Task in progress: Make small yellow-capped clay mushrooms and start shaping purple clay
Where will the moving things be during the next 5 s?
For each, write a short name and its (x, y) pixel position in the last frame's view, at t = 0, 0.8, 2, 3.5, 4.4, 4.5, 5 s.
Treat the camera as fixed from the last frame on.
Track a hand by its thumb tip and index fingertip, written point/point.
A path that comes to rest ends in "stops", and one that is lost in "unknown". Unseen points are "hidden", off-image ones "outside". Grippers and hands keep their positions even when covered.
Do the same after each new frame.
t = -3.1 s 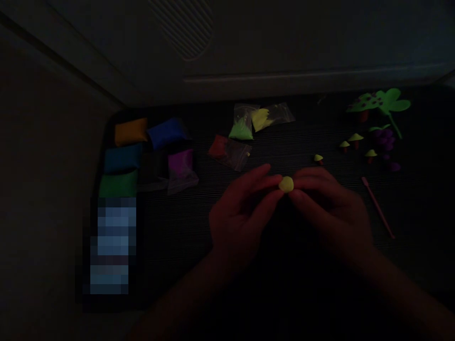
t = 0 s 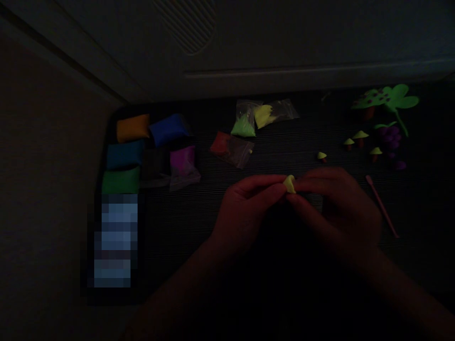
left hand: (285, 188)/(282, 179) (283, 184)/(285, 179) (286, 193)/(293, 183) (284, 185)/(281, 179) stops
right hand: (291, 200)/(288, 188) (300, 191)/(297, 184) (294, 201)/(294, 193) (288, 200)/(285, 191) (286, 203)/(283, 189) (287, 201)/(285, 190) (289, 198)/(287, 188)

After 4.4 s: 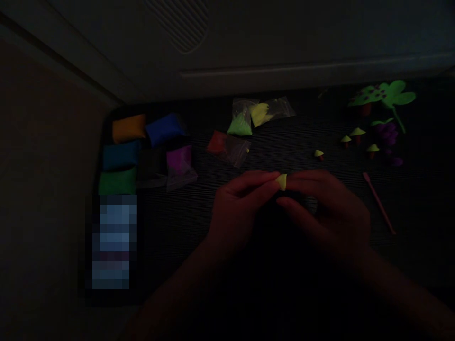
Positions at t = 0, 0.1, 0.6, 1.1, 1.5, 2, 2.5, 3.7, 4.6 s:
left hand: (279, 186)/(275, 177) (279, 186)/(275, 176) (278, 186)/(276, 178) (281, 188)/(283, 174) (282, 193)/(287, 179) (280, 192)/(290, 180) (280, 188)/(281, 177) (278, 188)/(282, 176) (281, 191)/(284, 180)
right hand: (282, 201)/(279, 188) (283, 200)/(281, 188) (285, 197)/(283, 186) (290, 192)/(286, 184) (289, 194)/(285, 184) (289, 196)/(285, 186) (291, 193)/(283, 186) (290, 198)/(282, 183) (298, 194)/(287, 183)

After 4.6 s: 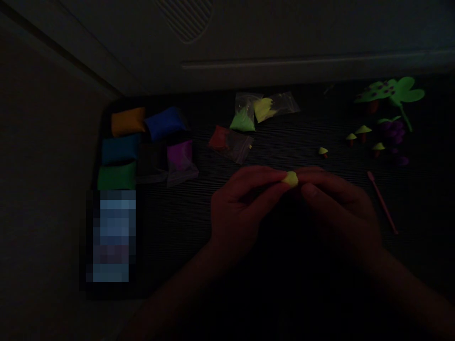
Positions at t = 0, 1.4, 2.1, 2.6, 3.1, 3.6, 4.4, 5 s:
left hand: (285, 188)/(289, 177) (285, 187)/(284, 174) (283, 181)/(282, 174) (283, 179)/(283, 176) (283, 179)/(282, 174) (279, 177)/(280, 173) (281, 175)/(284, 179) (283, 179)/(286, 179)
right hand: (303, 192)/(292, 180) (292, 193)/(289, 183) (290, 193)/(287, 183) (291, 192)/(286, 182) (289, 192)/(287, 183) (286, 193)/(285, 181) (290, 194)/(286, 187) (291, 194)/(288, 185)

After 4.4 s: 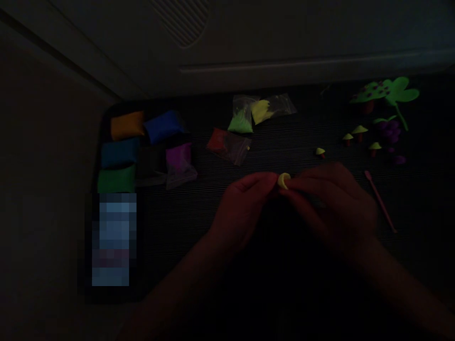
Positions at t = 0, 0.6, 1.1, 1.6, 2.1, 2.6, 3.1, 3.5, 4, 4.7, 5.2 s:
yellow clay mushroom cap: (284, 181) (285, 182) (284, 180) (284, 180) (289, 181) (287, 181) (289, 187) (285, 185) (291, 188) (288, 188) (288, 183)
left hand: (277, 176)/(280, 180) (279, 179)/(283, 180) (283, 183)/(279, 176) (284, 188)/(281, 172) (279, 191)/(288, 179) (279, 191)/(288, 177) (285, 197)/(295, 181) (284, 191)/(284, 181) (287, 199)/(293, 184) (284, 194)/(291, 182) (284, 194)/(286, 178)
right hand: (287, 194)/(283, 187) (288, 194)/(285, 186) (285, 194)/(283, 185) (287, 197)/(285, 184) (291, 192)/(288, 187) (289, 193)/(285, 188) (293, 185)/(285, 190) (290, 199)/(282, 188) (292, 194)/(286, 192) (287, 198)/(286, 191) (291, 190)/(287, 188)

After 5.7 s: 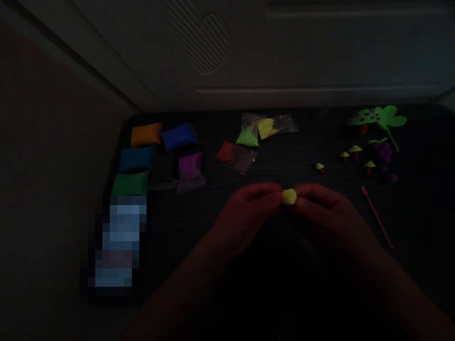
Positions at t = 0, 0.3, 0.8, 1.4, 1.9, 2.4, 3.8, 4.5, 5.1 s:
yellow clay mushroom cap: (289, 197) (291, 200) (292, 200) (289, 194) (287, 193) (286, 194) (273, 187) (277, 187) (279, 190)
left hand: (283, 196)/(281, 190) (283, 197)/(286, 197) (289, 200)/(286, 194) (286, 199)/(281, 187) (287, 200)/(281, 187) (282, 196)/(280, 185) (271, 188)/(266, 185) (276, 187)/(274, 185) (273, 187)/(274, 187)
right hand: (293, 202)/(289, 197) (295, 204)/(292, 200) (299, 203)/(298, 203) (292, 209)/(290, 199) (292, 206)/(291, 200) (288, 208)/(289, 198) (281, 201)/(276, 190) (284, 198)/(277, 191) (285, 202)/(279, 193)

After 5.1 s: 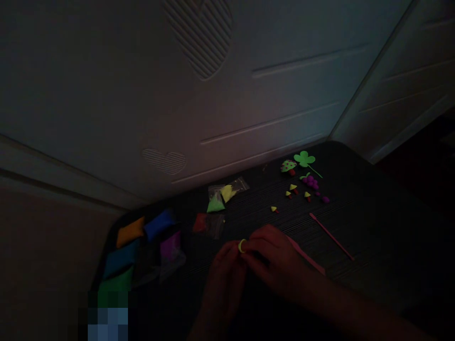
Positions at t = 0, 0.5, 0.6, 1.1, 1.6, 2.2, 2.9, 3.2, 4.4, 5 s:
left hand: (238, 244)/(241, 244) (239, 247)/(240, 242) (240, 247)/(239, 243) (241, 247)/(241, 244) (240, 246)/(240, 250) (241, 249)/(241, 242) stops
right hand: (247, 257)/(241, 250) (248, 258)/(241, 250) (248, 257)/(242, 251) (250, 257)/(243, 250) (250, 260)/(245, 254) (250, 259)/(247, 254) (252, 258)/(245, 247) (251, 252)/(246, 246) (256, 252)/(248, 249) (256, 253)/(249, 251)

